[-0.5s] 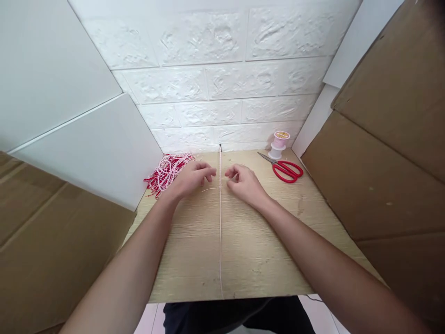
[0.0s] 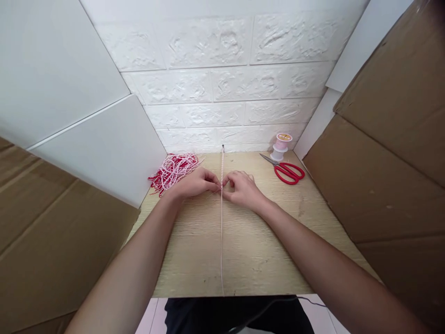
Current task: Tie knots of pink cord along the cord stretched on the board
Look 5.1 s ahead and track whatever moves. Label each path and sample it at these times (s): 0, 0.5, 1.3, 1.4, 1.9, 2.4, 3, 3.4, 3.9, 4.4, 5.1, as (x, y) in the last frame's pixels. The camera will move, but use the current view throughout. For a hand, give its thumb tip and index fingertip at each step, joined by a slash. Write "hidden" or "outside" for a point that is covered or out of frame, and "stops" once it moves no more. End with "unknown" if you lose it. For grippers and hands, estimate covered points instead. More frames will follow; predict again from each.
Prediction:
left hand: (219, 189)/(219, 192) (218, 191)/(218, 195) (219, 189)/(216, 194) (218, 190)/(217, 194) (218, 189)/(219, 193) (215, 193)/(223, 191) (220, 200)/(224, 195) stops
right hand: (220, 191)/(224, 188) (226, 192)/(226, 194) stops

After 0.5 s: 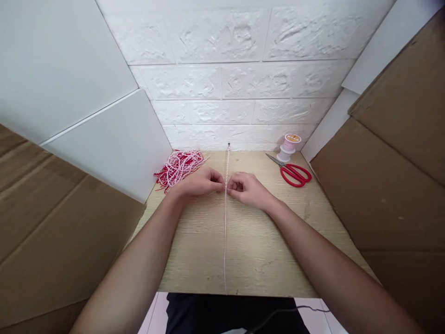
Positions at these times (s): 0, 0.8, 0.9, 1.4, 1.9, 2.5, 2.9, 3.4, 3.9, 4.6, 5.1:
left hand: (223, 190)/(223, 193) (224, 188)/(221, 192) (223, 189)/(221, 192) (223, 188)/(224, 192) (220, 191)/(227, 189) (225, 199)/(228, 194) (223, 197)/(228, 192) stops

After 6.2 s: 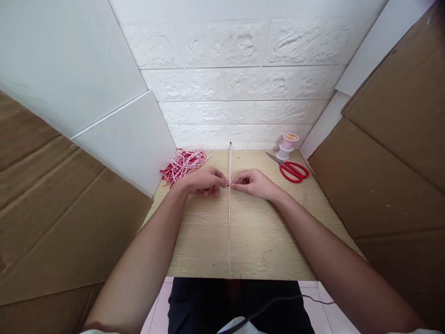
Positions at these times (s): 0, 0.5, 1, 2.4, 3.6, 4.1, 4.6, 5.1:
left hand: (228, 187)/(227, 187) (234, 197)/(230, 193) (232, 192)/(227, 193) (228, 189)/(226, 181) (227, 190)/(231, 187) (225, 190)/(230, 188) stops

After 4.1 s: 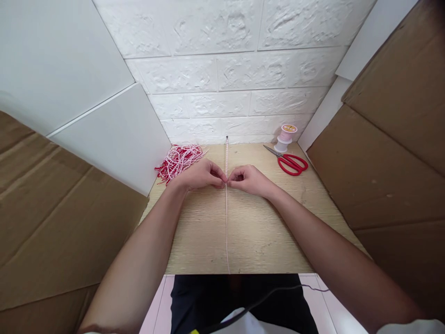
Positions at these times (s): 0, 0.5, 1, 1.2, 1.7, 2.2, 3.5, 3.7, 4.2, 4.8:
left hand: (222, 186)/(227, 183) (221, 186)/(226, 184) (220, 184)/(223, 182) (218, 184)/(221, 182) (228, 180)/(220, 185) (225, 181)/(221, 186) (220, 182)/(217, 187) (220, 182)/(217, 187) (223, 181)/(226, 181) (222, 185)/(226, 186)
right hand: (228, 184)/(229, 187) (229, 184)/(230, 187) (233, 184)/(232, 187) (236, 184)/(234, 186) (236, 184)/(233, 187) (234, 183)/(232, 183) (236, 181)/(237, 183) (236, 181)/(237, 183) (235, 177)/(233, 177) (224, 176)/(230, 186)

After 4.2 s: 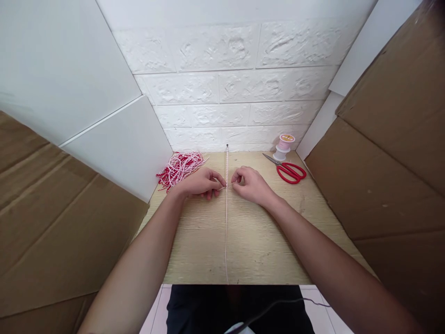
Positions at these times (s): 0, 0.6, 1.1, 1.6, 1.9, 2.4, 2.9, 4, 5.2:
right hand: (235, 184)/(234, 184) (225, 184)/(230, 193) (230, 188)/(233, 193) (230, 189)/(235, 192) (232, 190)/(232, 192) (233, 190)/(231, 191) (233, 190)/(231, 191) (229, 189)/(230, 193) (228, 190)/(228, 193)

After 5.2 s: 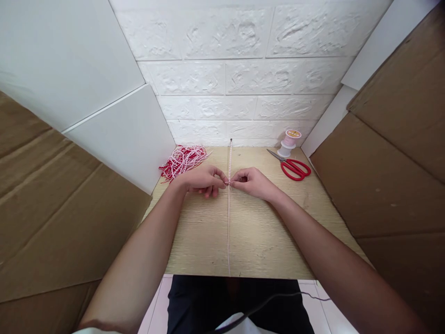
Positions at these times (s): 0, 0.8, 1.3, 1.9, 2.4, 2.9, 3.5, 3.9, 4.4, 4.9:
right hand: (231, 184)/(231, 188) (230, 184)/(231, 188) (231, 186)/(231, 188) (229, 185)/(230, 188) (230, 185)/(230, 188) (229, 185)/(230, 189) (231, 185)/(229, 188) (233, 185)/(232, 188) (241, 184)/(241, 188) (237, 185)/(234, 182)

